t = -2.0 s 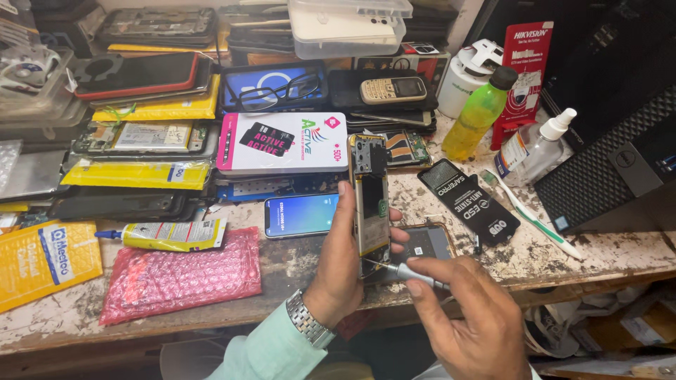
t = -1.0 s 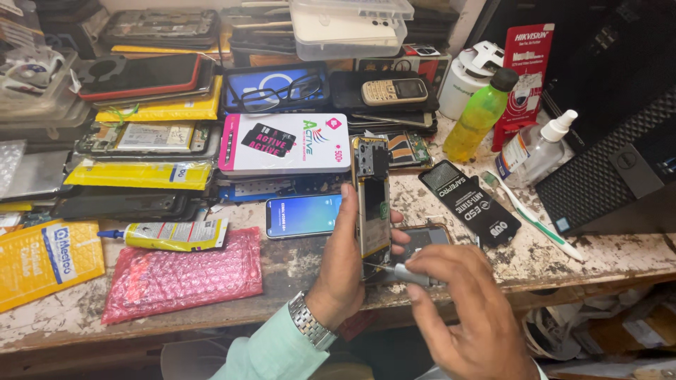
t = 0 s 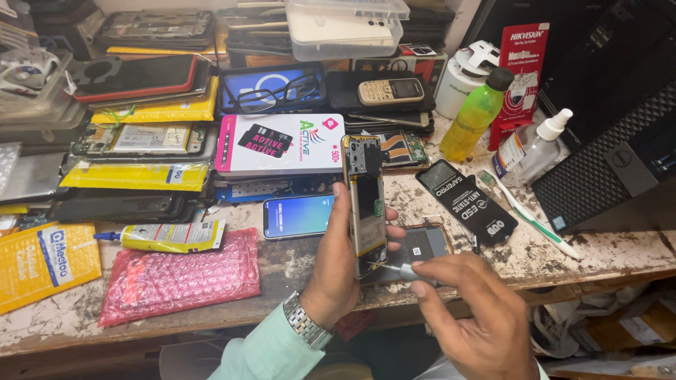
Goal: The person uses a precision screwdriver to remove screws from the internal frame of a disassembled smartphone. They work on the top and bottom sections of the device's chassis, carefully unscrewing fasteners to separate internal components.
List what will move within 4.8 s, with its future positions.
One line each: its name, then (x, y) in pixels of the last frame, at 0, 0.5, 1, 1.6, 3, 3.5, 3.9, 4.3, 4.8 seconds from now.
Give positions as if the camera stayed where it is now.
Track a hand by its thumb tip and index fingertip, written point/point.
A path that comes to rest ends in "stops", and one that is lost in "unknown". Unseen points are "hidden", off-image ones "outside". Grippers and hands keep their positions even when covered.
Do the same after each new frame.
disassembled smartphone with gold frame: (367, 207) (367, 207) (357, 201) (358, 201) (370, 193) (365, 193) (366, 195) (370, 195) (378, 197)
silver precision screwdriver: (412, 271) (417, 272) (437, 265) (418, 263) (408, 266) (403, 284) (413, 291) (418, 286) (396, 304)
left hand: (334, 189)/(385, 197) (334, 190)/(385, 198) (317, 191)/(381, 191) (318, 191)/(384, 192) (379, 211)/(363, 172) (367, 209)/(364, 176) (364, 208)/(366, 175) (375, 213)/(370, 176) (378, 216)/(375, 182)
right hand: (421, 285)/(425, 265) (425, 285)/(430, 265) (445, 271)/(450, 254) (419, 269)/(427, 252) (392, 268)/(400, 243) (383, 269)/(403, 260) (386, 269)/(414, 265) (390, 270)/(414, 260) (381, 274)/(398, 271)

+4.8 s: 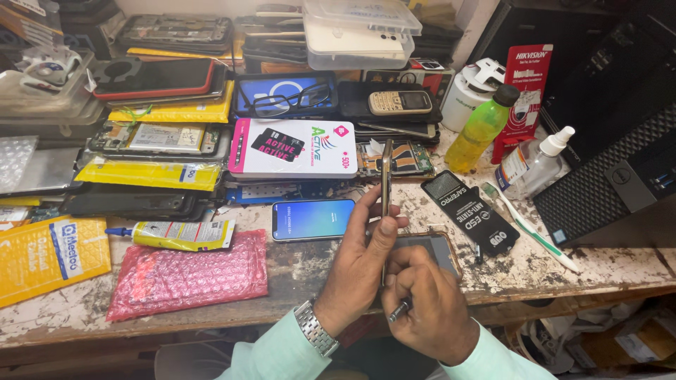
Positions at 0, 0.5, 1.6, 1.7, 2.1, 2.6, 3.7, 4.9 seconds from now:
disassembled smartphone with gold frame: (386, 204) (367, 207) (386, 208) (387, 208) (385, 208) (384, 208) (385, 210) (377, 203)
silver precision screwdriver: (401, 309) (446, 257) (438, 277) (437, 277) (430, 276) (426, 273) (419, 273) (475, 251)
left hand: (386, 222)/(383, 190) (335, 196)/(383, 193) (348, 194)/(413, 205) (348, 194)/(411, 203) (348, 193)/(409, 203) (350, 193)/(407, 202) (351, 194)/(404, 198) (345, 194)/(393, 190)
right hand: (386, 280)/(404, 277) (441, 254)/(424, 262) (431, 284)/(461, 265) (429, 285)/(458, 266) (424, 281)/(447, 264) (418, 281)/(431, 257) (425, 291)/(427, 277) (488, 252)/(481, 243)

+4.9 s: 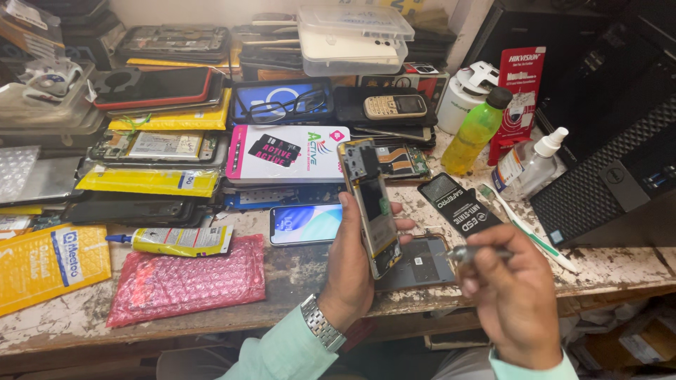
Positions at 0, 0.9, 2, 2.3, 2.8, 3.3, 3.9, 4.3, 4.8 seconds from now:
disassembled smartphone with gold frame: (372, 208) (372, 200) (343, 203) (349, 207) (349, 207) (349, 207) (349, 205) (356, 207) (348, 206)
silver precision screwdriver: (469, 254) (418, 270) (424, 266) (445, 247) (437, 272) (433, 272) (427, 278) (416, 279) (405, 284)
left hand: (340, 200)/(388, 196) (367, 211)/(376, 184) (307, 199)/(360, 186) (308, 200)/(370, 189) (309, 202)/(370, 190) (309, 201)/(371, 191) (309, 202)/(368, 189) (318, 204)/(377, 195) (310, 205)/(366, 192)
right hand: (481, 255)/(475, 246) (392, 273)/(403, 252) (416, 270)/(410, 257) (450, 248)/(432, 246) (441, 275)/(458, 261) (441, 276)/(456, 268) (436, 283)/(453, 275) (426, 284)/(443, 276) (411, 286)/(420, 275)

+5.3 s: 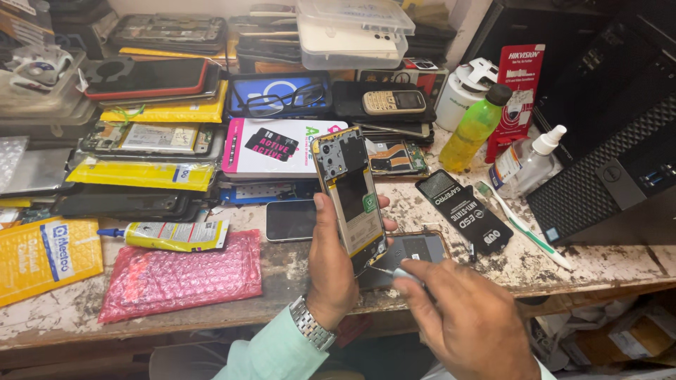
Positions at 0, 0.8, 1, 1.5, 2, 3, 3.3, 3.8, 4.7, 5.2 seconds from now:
silver precision screwdriver: (404, 274) (408, 275) (410, 278) (407, 277) (403, 275) (409, 273) (412, 275) (423, 264) stops
right hand: (401, 285)/(409, 265) (409, 286)/(413, 253) (411, 289)/(412, 255) (407, 288)/(410, 257) (407, 285)/(409, 261) (400, 289)/(409, 250) (418, 305)/(406, 280) (429, 279)/(432, 257) (423, 271)/(429, 252) (422, 275)/(425, 255)

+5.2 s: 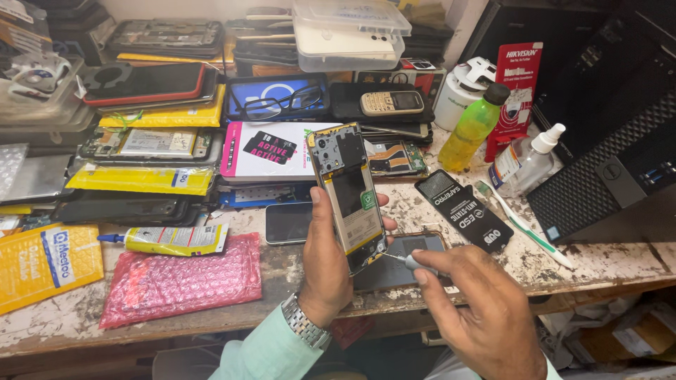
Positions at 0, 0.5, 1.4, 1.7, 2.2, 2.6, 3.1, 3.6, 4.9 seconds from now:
disassembled smartphone with gold frame: (349, 197) (347, 196) (347, 204) (386, 222) (370, 214) (369, 213) stops
silver precision screwdriver: (416, 263) (416, 263) (437, 255) (424, 264) (435, 281) (430, 280) (431, 279) (432, 277) (406, 291)
left hand: (310, 192)/(368, 184) (311, 192)/(369, 183) (313, 195)/(367, 192) (356, 204)/(402, 218) (333, 195)/(389, 200) (332, 196)/(389, 200) (330, 197)/(386, 199) (327, 196)/(383, 197) (323, 196)/(383, 196)
right hand: (419, 275)/(421, 254) (419, 274)/(424, 254) (439, 265)/(442, 249) (426, 279)/(427, 262) (443, 298)/(446, 277) (437, 295)/(441, 273) (436, 293)/(435, 267) (444, 302)/(441, 279) (379, 284)/(382, 271)

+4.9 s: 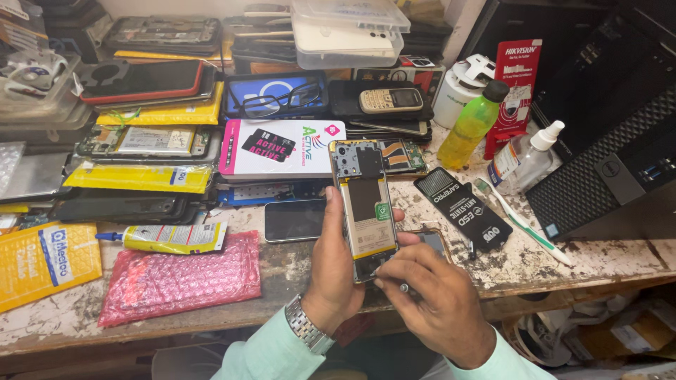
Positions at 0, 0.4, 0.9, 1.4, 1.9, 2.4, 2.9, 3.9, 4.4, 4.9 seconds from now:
disassembled smartphone with gold frame: (365, 209) (365, 210) (365, 207) (359, 207) (363, 200) (372, 198) (378, 201) (379, 196) (353, 197) (342, 200)
silver precision screwdriver: (407, 289) (400, 290) (403, 309) (396, 314) (398, 297) (391, 297) (381, 312) (382, 302) (427, 264) (466, 262)
left hand: (324, 195)/(384, 195) (326, 195)/(384, 196) (323, 191)/(386, 195) (318, 193)/(382, 194) (334, 199)/(380, 198) (351, 206)/(389, 207) (352, 205)/(394, 209) (353, 206)/(379, 188) (319, 200)/(368, 183) (295, 196)/(366, 183)
right hand: (380, 282)/(383, 270) (382, 284)/(383, 274) (382, 285)/(376, 272) (380, 283)/(377, 275) (377, 280)/(393, 265) (381, 286)/(390, 266) (382, 296)/(386, 283) (374, 293)/(385, 272) (410, 261)/(409, 262) (466, 262)/(476, 237)

